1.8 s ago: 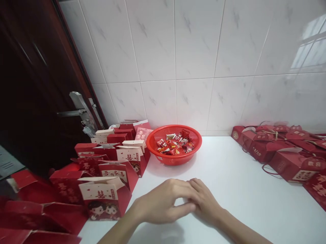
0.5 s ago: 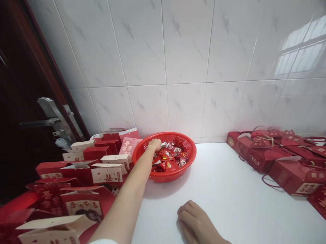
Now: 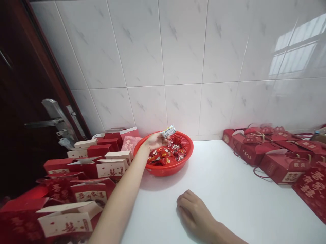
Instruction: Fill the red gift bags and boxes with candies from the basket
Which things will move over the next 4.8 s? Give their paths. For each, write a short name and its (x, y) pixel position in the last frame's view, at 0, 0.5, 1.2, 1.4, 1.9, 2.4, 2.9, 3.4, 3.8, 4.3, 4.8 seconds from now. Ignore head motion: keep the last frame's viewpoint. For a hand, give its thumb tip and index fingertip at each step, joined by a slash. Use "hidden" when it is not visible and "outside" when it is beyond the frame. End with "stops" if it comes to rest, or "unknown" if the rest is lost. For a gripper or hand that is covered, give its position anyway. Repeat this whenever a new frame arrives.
cream-topped red gift box with cartoon couple: (70, 223) (70, 223) (70, 223) (70, 223) outside (171, 202) (178, 204) (176, 207) (175, 206) stops
red snack packet: hidden hidden hidden hidden hidden hidden hidden hidden hidden (171, 147) (167, 138)
white and yellow wrapped candy: (169, 131) (173, 159) stops
left hand: (167, 134)/(169, 136) (170, 155)/(172, 151) outside/(171, 230) outside/(116, 217) (75, 207)/(83, 203) (163, 177)/(176, 178) (179, 181)/(183, 185) (171, 158)/(179, 160) (165, 171)/(167, 159) (170, 155)/(173, 145) (169, 143)/(168, 135)
right hand: (182, 209)/(181, 214) (183, 209)/(181, 214) (183, 211)/(179, 213) (181, 213)/(179, 214) (182, 208)/(180, 214) (182, 216)/(177, 201) (182, 210)/(181, 193) (182, 213)/(180, 195) (184, 216)/(179, 192) (184, 216)/(179, 191) (191, 213)/(182, 183)

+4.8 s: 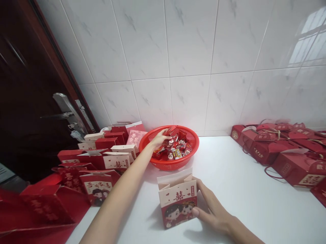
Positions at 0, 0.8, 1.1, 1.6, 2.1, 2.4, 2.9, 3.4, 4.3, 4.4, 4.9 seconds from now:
red snack packet: (172, 133) (164, 126) (164, 129) (167, 128) (165, 132) (168, 133) (187, 129) (190, 129) stops
left hand: (173, 138)/(172, 130) (165, 125)/(169, 127) (164, 125)/(170, 131) (169, 126)/(173, 131) (167, 129)/(166, 129) (169, 131)/(168, 132) (173, 139)/(172, 140) (166, 163)/(172, 155) unknown
right hand: (194, 210)/(186, 179) (196, 160)/(195, 152) (172, 137)/(176, 132) (175, 134)/(179, 134) (177, 134)/(179, 136) (174, 135)/(177, 133) (185, 130)/(189, 131) stops

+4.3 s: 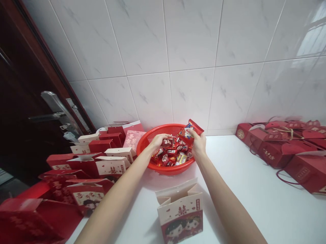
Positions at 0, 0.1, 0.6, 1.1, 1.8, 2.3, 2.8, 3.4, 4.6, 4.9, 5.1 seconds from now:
cream-topped red gift box with cartoon couple: (180, 215) (180, 215) (180, 215) (180, 215) (180, 215) (180, 215) (183, 211) (192, 218) (186, 217) (184, 204) (183, 202)
red snack packet: (193, 130) (192, 130) (192, 130) (191, 130) (191, 130) (177, 128) (191, 150) (183, 183) (179, 203) (181, 195) (182, 189)
right hand: (189, 129)/(192, 129) (189, 129)/(192, 129) (189, 129)/(191, 130) (188, 129)/(191, 129) (188, 129)/(190, 129) (172, 134)/(175, 127) (189, 167)/(186, 143) (186, 198)/(176, 179) (187, 186)/(186, 196) (173, 191)/(181, 192) (169, 186)/(177, 187)

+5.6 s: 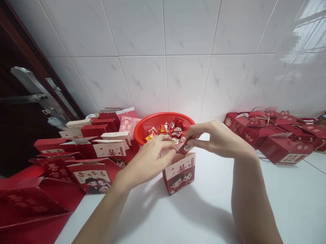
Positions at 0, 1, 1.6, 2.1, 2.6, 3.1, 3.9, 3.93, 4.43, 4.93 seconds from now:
cream-topped red gift box with cartoon couple: (179, 171) (182, 186) (178, 168) (170, 167) (176, 169) (177, 170) (179, 171) (179, 171) (184, 173) (221, 158)
red snack packet: (183, 148) (179, 180) hidden hidden hidden hidden hidden hidden hidden hidden
left hand: (175, 148)/(178, 154) (184, 193)/(178, 184) (175, 162)/(179, 151) (164, 144)/(173, 134) (167, 153)/(169, 156) (173, 157)/(172, 157) (174, 161)/(172, 163) (174, 159)/(172, 162) (176, 163)/(166, 169) (178, 165)/(181, 151)
right hand: (189, 141)/(186, 145) (191, 178)/(186, 188) (188, 155)/(184, 140) (183, 151)/(177, 144) (189, 154)/(184, 155) (191, 158)/(186, 152) (194, 158)/(191, 159) (194, 158)/(191, 159) (194, 160)/(192, 157) (232, 143)/(233, 140)

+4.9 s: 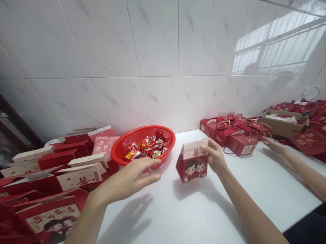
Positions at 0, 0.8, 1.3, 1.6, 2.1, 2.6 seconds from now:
cream-topped red gift box with cartoon couple: (194, 161) (241, 167) hidden hidden hidden hidden
left hand: (159, 177)/(162, 163) (154, 187)/(159, 172) (156, 191)/(162, 175) (170, 211)/(173, 187) (139, 182)/(146, 167) (51, 204)/(71, 180)

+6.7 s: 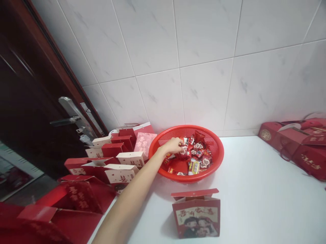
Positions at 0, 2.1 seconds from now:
left hand: (182, 152)/(183, 151) (186, 160)/(181, 159)

